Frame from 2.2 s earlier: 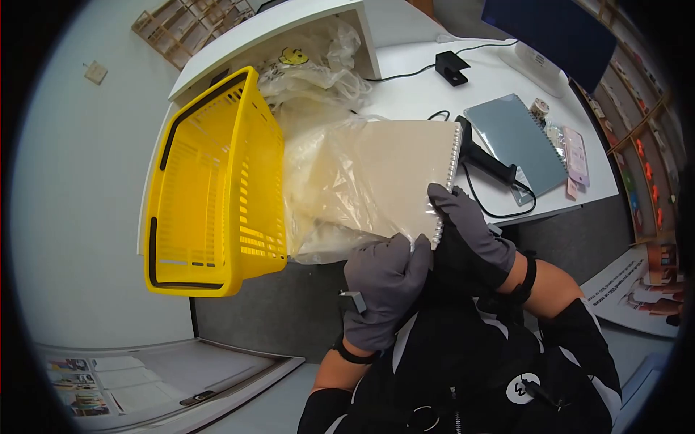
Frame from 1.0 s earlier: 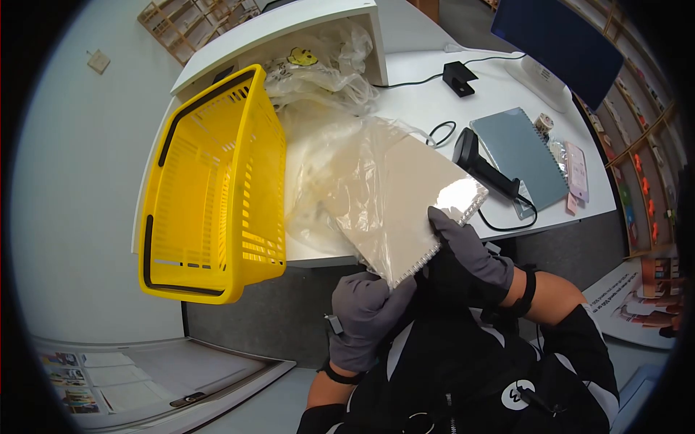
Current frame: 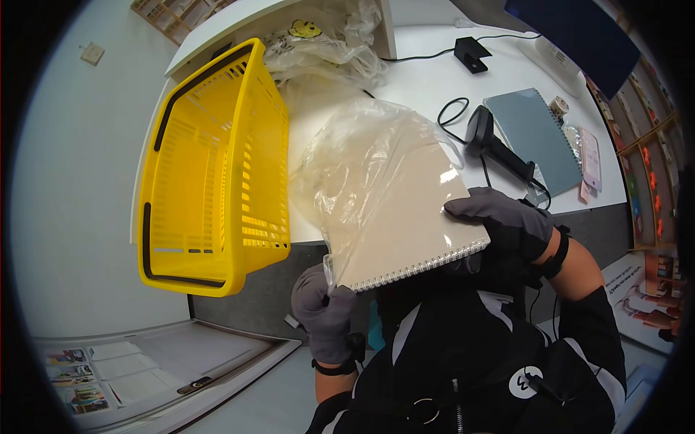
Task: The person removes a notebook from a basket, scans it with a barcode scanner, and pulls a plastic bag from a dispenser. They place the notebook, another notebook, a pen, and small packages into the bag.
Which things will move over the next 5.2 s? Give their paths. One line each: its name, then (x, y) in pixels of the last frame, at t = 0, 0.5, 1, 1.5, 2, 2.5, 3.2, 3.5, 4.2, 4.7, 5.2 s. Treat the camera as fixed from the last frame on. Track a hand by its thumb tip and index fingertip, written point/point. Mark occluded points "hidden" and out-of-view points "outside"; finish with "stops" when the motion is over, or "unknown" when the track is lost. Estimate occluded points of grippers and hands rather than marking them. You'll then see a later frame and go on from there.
beige spiral notebook: (400, 206) (402, 231) (373, 190) (375, 192) (421, 206) stops
clear plastic shopping bag: (353, 168) (351, 165) (350, 169) (361, 167) (369, 161) (370, 158) (357, 162) (357, 165) (351, 178) (357, 166) (361, 160)
blue-gray spiral notebook: (532, 139) (532, 139) (532, 139) (532, 139) (532, 139) (533, 135) (577, 95) (498, 201) (366, 174) stops
left hand: (349, 282)/(346, 284) (340, 274)/(339, 284) (374, 296)/(361, 300) (386, 275)/(387, 281) (380, 266)/(379, 259) (389, 258)/(386, 250) (373, 248)/(375, 255) (371, 246)/(376, 251) (405, 288)/(394, 294) (404, 291)/(390, 302) (384, 253)/(372, 270)
right hand: (456, 219)/(440, 214) (471, 228)/(455, 223) (425, 165)/(436, 166) (458, 218)/(453, 180) (566, 165)/(579, 148) (548, 148)/(566, 147) (612, 110)/(600, 109) (541, 172)/(533, 170) (395, 156)/(405, 150) (435, 222)/(419, 190) (564, 158)/(571, 141)

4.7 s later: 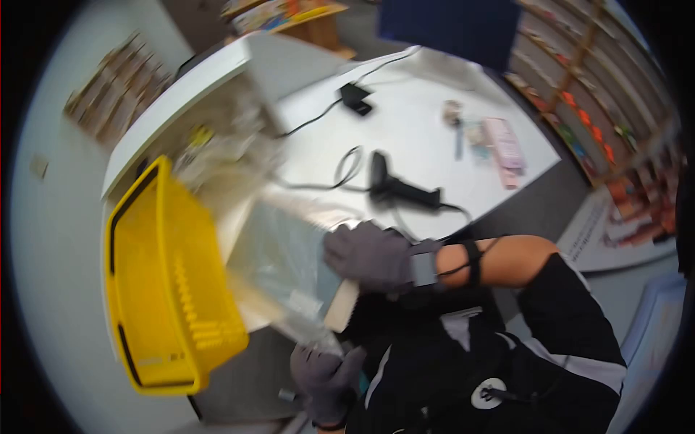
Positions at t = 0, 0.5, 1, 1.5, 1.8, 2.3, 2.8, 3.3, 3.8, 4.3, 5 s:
clear plastic shopping bag: (271, 255) (275, 248) (273, 240) (273, 242) (263, 250) (263, 255) (265, 258) (256, 255) (257, 253) (267, 239) (267, 232)
blue-gray spiral notebook: (285, 260) (312, 271) stops
pink stationery packages: (503, 148) (503, 148) (508, 128) (501, 123) (501, 125) (448, 133) (287, 262) (277, 258) (279, 256) (276, 245) (276, 245)
left hand: (353, 348)/(342, 362) (323, 321)/(318, 338) (307, 285)/(301, 304) (303, 295)/(297, 313) (302, 292)/(293, 312) (298, 303)/(296, 318) (324, 319)/(310, 329) (318, 309)/(303, 321) (296, 286)/(288, 297) (294, 268)/(284, 290) (296, 262)/(295, 269)
right hand: (363, 277)/(337, 254) (463, 165)/(469, 142) (499, 162)/(511, 128) (509, 144)/(512, 136) (514, 133)/(516, 134) (487, 152)/(477, 126) (326, 258)/(319, 243) (320, 265)/(311, 233) (335, 265)/(311, 235) (470, 153)/(467, 123) (473, 152)/(475, 122)

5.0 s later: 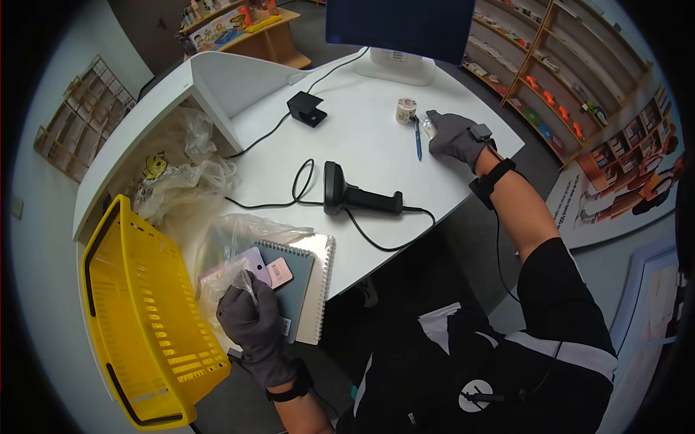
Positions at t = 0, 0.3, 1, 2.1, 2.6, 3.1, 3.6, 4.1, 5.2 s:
clear plastic shopping bag: (228, 258) (225, 258) (224, 261) (222, 262) (214, 274) (198, 282) (207, 272) (226, 254) (214, 263)
small clear packet of clips: (431, 128) (428, 125) (428, 122) (449, 112) (288, 293) (283, 295) (277, 298) stops
small stack of washi tape rolls: (405, 111) (405, 111) (405, 111) (405, 111) (405, 111) (405, 111) (405, 111) (405, 111) (269, 258)
left hand: (261, 286)/(261, 292) (260, 284)/(259, 287) (260, 285)/(260, 290) (258, 286)/(259, 295) (249, 297)/(253, 297) (245, 299)/(244, 308) (255, 291)/(248, 313) (265, 284)/(252, 298) (241, 298)/(228, 311)
right hand: (432, 148)/(433, 117) (442, 142)/(437, 115) (438, 132)/(438, 117) (451, 127)/(449, 99) (327, 282)/(277, 267) (284, 308)/(260, 292) (328, 237)/(306, 202) (408, 132)/(409, 89) (274, 283)/(275, 251)

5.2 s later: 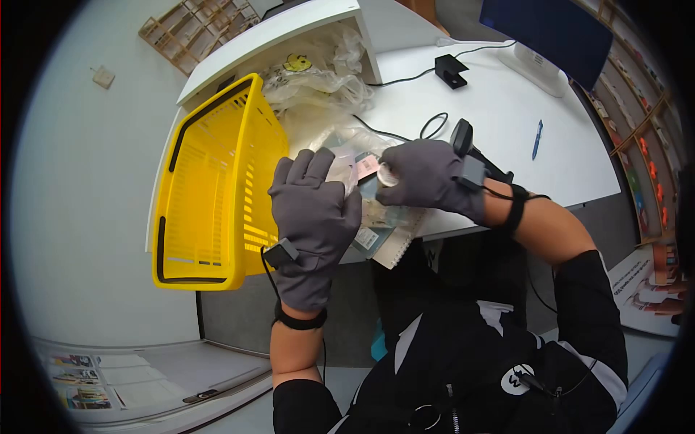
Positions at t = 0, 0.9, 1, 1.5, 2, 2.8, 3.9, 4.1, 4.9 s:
beige spiral notebook: (393, 247) (393, 247) (393, 247) (393, 247) (393, 247) (393, 247) (393, 247) (419, 199) (354, 129)
clear plastic shopping bag: (342, 152) (321, 160) (319, 154) (328, 161) (344, 173) (344, 177) (352, 182) (354, 183) (348, 128)
blue-gray spiral notebook: (371, 212) (371, 212) (371, 212) (371, 212) (371, 212) (371, 212) (371, 212) (371, 191) hidden
pink stationery packages: (353, 169) (353, 169) (353, 169) (353, 169) (353, 169) (353, 169) (353, 169) (327, 164) (351, 128)
small clear packet of clips: (386, 215) (386, 215) (386, 215) (386, 215) (386, 215) (386, 215) (386, 215) (368, 208) hidden
small stack of washi tape rolls: (388, 174) hidden hidden hidden (407, 145) (391, 142) (399, 155) (391, 144) hidden
left hand: (352, 193)/(333, 200) (383, 201)/(363, 205) (373, 200)/(355, 203) (384, 221)/(361, 224) (398, 253)/(373, 253) (404, 265)/(388, 250) (403, 272)/(393, 267) (399, 261)/(391, 262) (298, 76)/(279, 91)
right hand: (382, 198)/(394, 172) (366, 175)/(371, 157) (368, 176)/(373, 157) (379, 166)/(392, 159) (420, 157)/(436, 133) (404, 148)/(417, 140) (396, 143)/(406, 147) (391, 122)/(398, 125) (324, 61)/(347, 78)

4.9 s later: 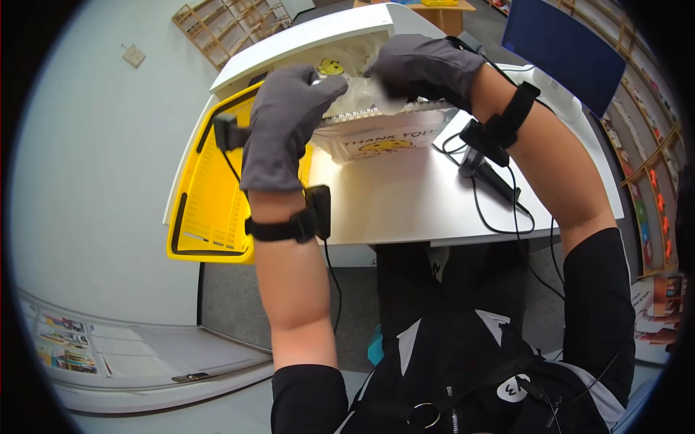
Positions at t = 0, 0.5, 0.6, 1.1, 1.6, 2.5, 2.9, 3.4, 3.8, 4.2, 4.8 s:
beige spiral notebook: (382, 125) (394, 135) (391, 137) (420, 225) (439, 233) (430, 237) stops
clear plastic shopping bag: (375, 128) (381, 130) (379, 130) (391, 148) (388, 157) (390, 156) (387, 155) (387, 159) (381, 156) (379, 156) (385, 158)
blue-gray spiral notebook: hidden hidden hidden (392, 202) (396, 187) (411, 197) stops
pink stationery packages: (378, 127) (392, 111) (392, 119) (409, 132) (392, 135) stops
small stack of washi tape rolls: hidden hidden hidden hidden hidden hidden hidden (420, 170) (419, 177) (419, 184) (417, 196)
left hand: (336, 76)/(317, 88) (349, 88)/(328, 89) (347, 91)/(326, 94) (392, 192)/(381, 193) (411, 229)/(399, 227) (394, 200)/(381, 178) (387, 200)/(377, 171) (384, 200)/(374, 179) stops
right hand: (359, 67)/(377, 85) (369, 93)/(392, 98) (366, 94)/(386, 93) (384, 179)/(394, 175) (417, 194)/(423, 182) (417, 171)/(433, 149) (400, 166)/(420, 150) (426, 187)/(438, 166) (416, 199)/(420, 182) (412, 182)/(414, 165) (419, 205)/(415, 181)

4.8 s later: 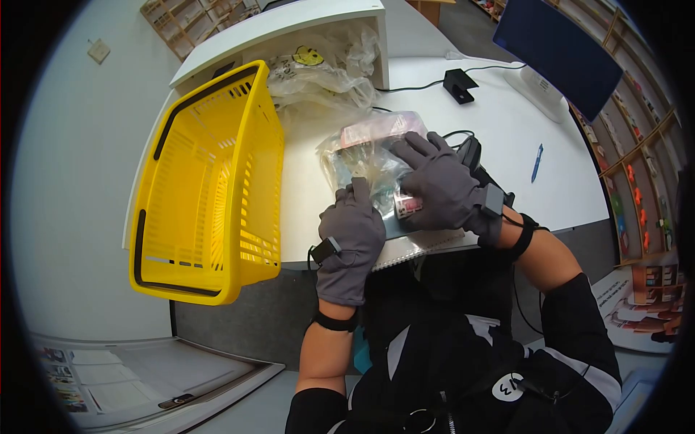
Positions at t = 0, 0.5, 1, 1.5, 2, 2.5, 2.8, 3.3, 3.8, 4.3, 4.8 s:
clear plastic shopping bag: (371, 163) (386, 165) (395, 163) (397, 161) (394, 160) (396, 159) (394, 159) (387, 160) stops
small stack of washi tape rolls: (408, 205) (505, 175) (578, 190) hidden hidden hidden hidden hidden hidden hidden hidden
right hand: (412, 216)/(406, 190) (492, 196)/(491, 156) (580, 194)/(582, 185) (569, 190)/(570, 192) (564, 190)/(566, 186) (565, 191)/(567, 187) (566, 191)/(567, 186) (565, 195)/(568, 189) (566, 191)/(570, 187) (565, 190)/(568, 186) (524, 177)/(531, 166)

